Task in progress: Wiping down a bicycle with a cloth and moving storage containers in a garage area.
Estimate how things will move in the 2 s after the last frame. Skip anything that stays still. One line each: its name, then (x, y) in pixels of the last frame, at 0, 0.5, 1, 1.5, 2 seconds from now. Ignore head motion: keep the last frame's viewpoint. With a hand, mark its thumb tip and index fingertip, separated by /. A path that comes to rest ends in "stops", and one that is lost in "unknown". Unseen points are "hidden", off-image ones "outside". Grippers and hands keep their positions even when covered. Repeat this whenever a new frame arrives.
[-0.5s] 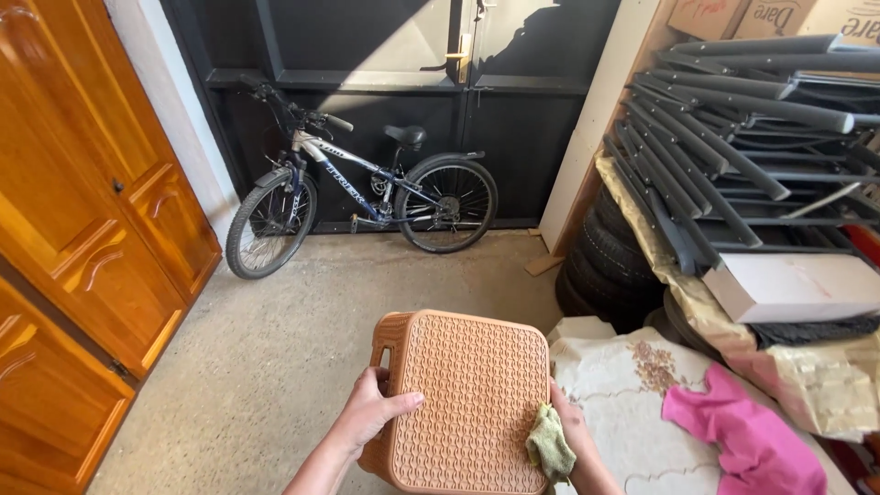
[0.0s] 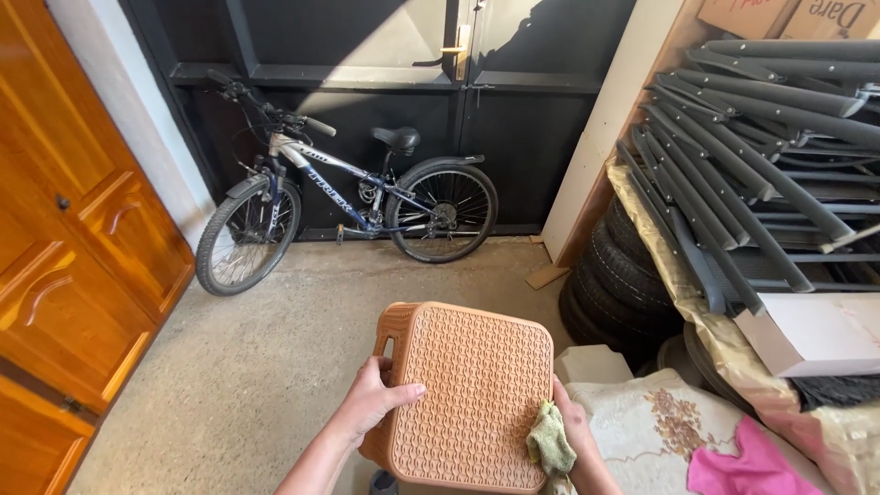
tan woven-pattern plastic stool: (467, 396) (466, 277) (477, 232) (516, 218) (534, 203)
green cleaning cloth: (551, 443) (527, 330) (520, 272) (551, 246) (566, 232)
left hand: (424, 387)/(400, 363) (432, 255)/(417, 251) (449, 214)/(438, 215) (487, 211)/(478, 213) (508, 194)/(500, 198)
right hand: (554, 382)/(531, 378) (537, 296)/(529, 290) (534, 240)/(517, 260) (565, 217)/(551, 240) (580, 208)/(569, 226)

